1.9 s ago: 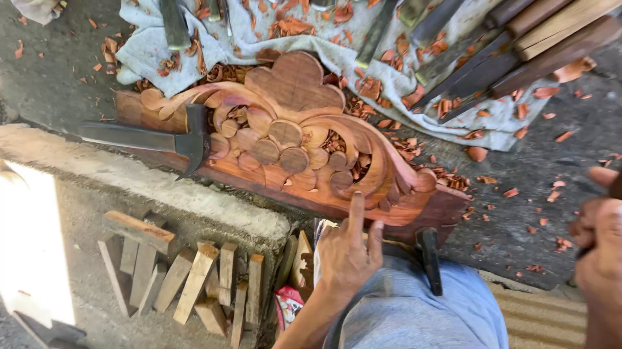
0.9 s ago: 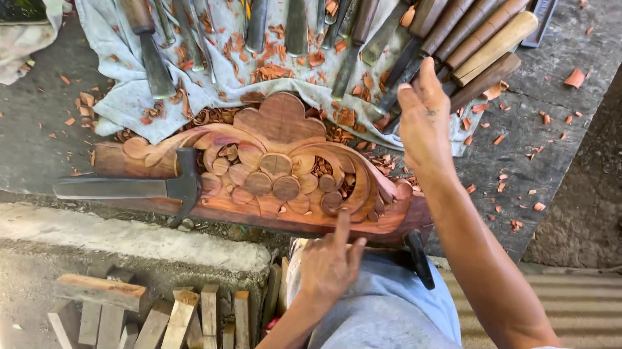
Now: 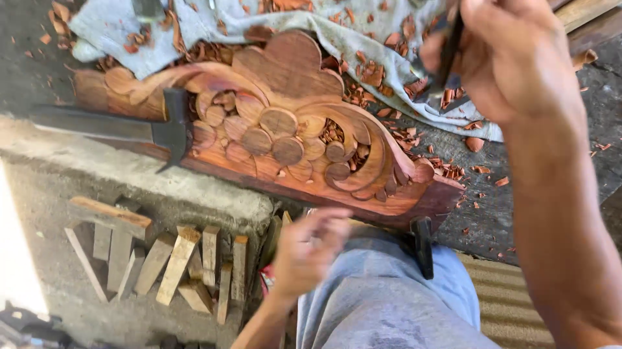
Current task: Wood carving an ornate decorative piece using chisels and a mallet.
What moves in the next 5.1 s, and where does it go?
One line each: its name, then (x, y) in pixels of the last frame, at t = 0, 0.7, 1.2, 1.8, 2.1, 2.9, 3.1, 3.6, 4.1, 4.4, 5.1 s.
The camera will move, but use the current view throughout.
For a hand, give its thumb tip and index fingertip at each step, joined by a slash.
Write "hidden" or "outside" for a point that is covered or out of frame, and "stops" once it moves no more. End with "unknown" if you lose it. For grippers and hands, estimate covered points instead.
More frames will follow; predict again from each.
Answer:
narrow chisel with dark wooden handle: (449, 50) (350, 215) (348, 211) (351, 207) (352, 205) (348, 188) (385, 197) (341, 215) (342, 212) (344, 207) (346, 195)
left hand: (341, 231)/(344, 211) (357, 254)/(352, 222) (352, 242)/(352, 215) (355, 236)/(354, 210) (356, 233)/(354, 214) (352, 239)/(343, 254) (372, 233)/(361, 230) (336, 241)/(334, 224) (336, 235)/(337, 219) (339, 232)/(336, 217) (344, 219)/(344, 225)
right hand: (472, 11)/(460, 4) (338, 232)/(317, 218) (334, 227)/(318, 215) (337, 224)/(326, 209) (335, 218)/(329, 206) (337, 199)/(333, 191) (365, 212)/(362, 198) (350, 254)/(315, 218) (350, 256)/(316, 220) (349, 251)/(320, 216) (329, 213)/(338, 208)

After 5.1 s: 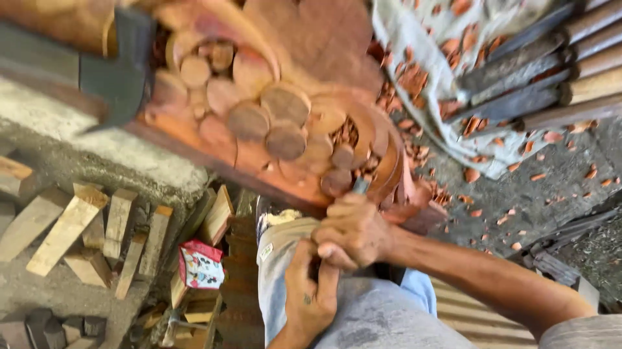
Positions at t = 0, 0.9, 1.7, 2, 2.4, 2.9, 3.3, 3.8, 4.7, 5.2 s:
narrow chisel with dark wooden handle: (339, 228) (330, 237) (341, 233) (346, 228) (350, 219) (332, 228) (338, 228) (346, 221) (327, 230) (333, 230)
left hand: (332, 256)/(330, 262) (310, 261)/(317, 250) (325, 255)/(327, 249) (337, 250)/(339, 251) (340, 243)/(341, 247) (311, 252)/(314, 249) (321, 251)/(322, 244) (332, 244)/(332, 245) (301, 253)/(306, 248) (313, 249)/(315, 248)
right hand: (319, 250)/(329, 243) (327, 290)/(300, 222) (325, 281)/(311, 228) (324, 254)/(316, 228) (334, 238)/(327, 226) (320, 281)/(302, 223) (322, 283)/(308, 226) (321, 258)/(326, 229) (315, 275)/(300, 227) (316, 280)/(306, 225)

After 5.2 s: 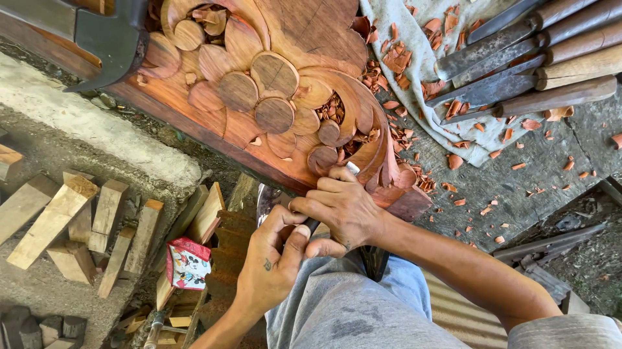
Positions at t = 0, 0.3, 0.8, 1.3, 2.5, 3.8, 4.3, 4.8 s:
narrow chisel with dark wooden handle: (322, 210) (327, 207) (334, 200) (335, 197) (321, 198) (329, 173) (323, 169) (322, 173)
left hand: (304, 229)/(305, 228) (310, 228)/(310, 229) (322, 232)/(326, 230) (320, 221)/(323, 222) (306, 218)/(316, 208) (317, 193)/(323, 192) (310, 188)/(315, 198) (308, 193)/(312, 197)
right hand: (306, 256)/(297, 207) (307, 254)/(304, 209) (312, 241)/(311, 210) (311, 247)/(309, 203) (313, 234)/(297, 190) (309, 198)/(301, 179) (301, 193)/(297, 174) (303, 195)/(299, 175)

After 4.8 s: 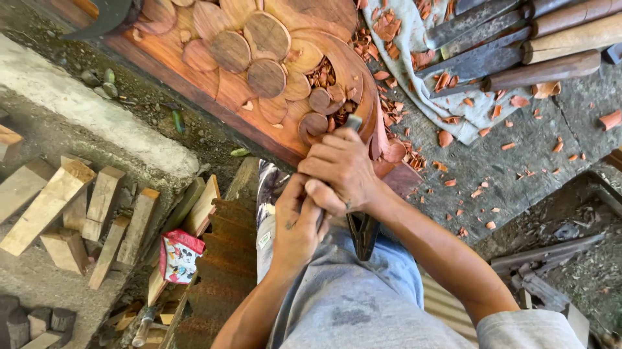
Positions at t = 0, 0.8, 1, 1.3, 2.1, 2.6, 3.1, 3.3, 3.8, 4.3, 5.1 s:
narrow chisel with dark wooden handle: (328, 167) (312, 190) (312, 193) (305, 185) (311, 189) (309, 195) (316, 183) (314, 191) (340, 174) (335, 179) (340, 172)
left hand: (314, 186)/(319, 191) (295, 217)/(305, 206) (299, 218)/(307, 206) (293, 208)/(302, 196) (307, 212)/(311, 203) (300, 220)/(304, 212) (312, 210)/(313, 209) (302, 219)/(308, 213) (330, 197)/(334, 194) (322, 204)/(325, 197) (327, 195)/(330, 194)
right hand: (310, 187)/(305, 168) (302, 225)/(285, 186) (307, 232)/(282, 186) (304, 227)/(275, 174) (300, 219)/(285, 188) (300, 225)/(283, 195) (301, 212)/(297, 194) (302, 217)/(294, 193) (323, 203)/(315, 177) (323, 212)/(312, 180) (318, 198)/(316, 174)

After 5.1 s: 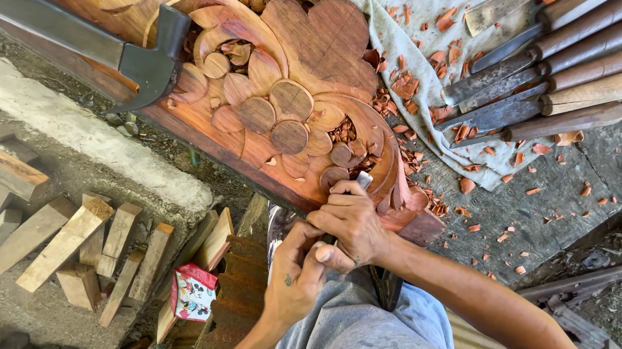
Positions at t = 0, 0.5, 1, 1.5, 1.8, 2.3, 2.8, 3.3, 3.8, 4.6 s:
narrow chisel with dark wooden handle: (337, 221) (324, 238) (324, 234) (329, 227) (328, 228) (327, 234) (331, 228) (331, 224) stops
left hand: (324, 245)/(328, 242) (315, 267)/(320, 245) (316, 259)/(323, 245) (326, 249)/(331, 246) (319, 255)/(326, 245) (322, 260)/(327, 253) (326, 248)/(328, 243) (316, 246)/(321, 237) stops
right hand: (314, 254)/(313, 223) (325, 279)/(296, 235) (317, 268)/(300, 231) (317, 255)/(308, 229) (323, 260)/(306, 227) (319, 260)/(307, 229) (318, 262)/(306, 226) (321, 257)/(307, 219) (318, 254)/(305, 219) (316, 256)/(307, 222)

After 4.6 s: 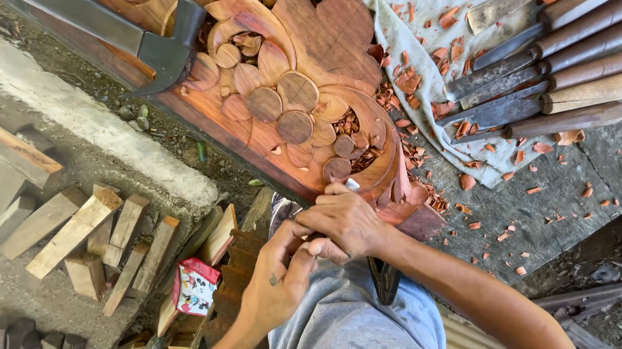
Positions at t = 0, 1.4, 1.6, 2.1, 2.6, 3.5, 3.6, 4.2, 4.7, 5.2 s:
narrow chisel with dark wooden handle: (322, 225) (328, 216) (329, 212) (322, 214) (319, 213) (319, 212) (319, 212) (315, 214) (319, 209) (320, 209)
left hand: (310, 248)/(317, 241) (318, 232)/(324, 230) (319, 237)/(323, 234) (319, 241)/(315, 219) (311, 244)/(313, 225) (312, 235)/(316, 225) (312, 234)/(317, 223) (297, 236)/(299, 230) (311, 231)/(312, 225) (309, 232)/(312, 228)
right hand: (310, 253)/(304, 222) (311, 239)/(307, 216) (309, 236)/(308, 214) (306, 250)/(298, 208) (303, 231)/(294, 206) (306, 241)/(294, 209) (306, 238)/(294, 209) (299, 245)/(290, 208) (299, 239)/(297, 211) (301, 236)/(300, 213)

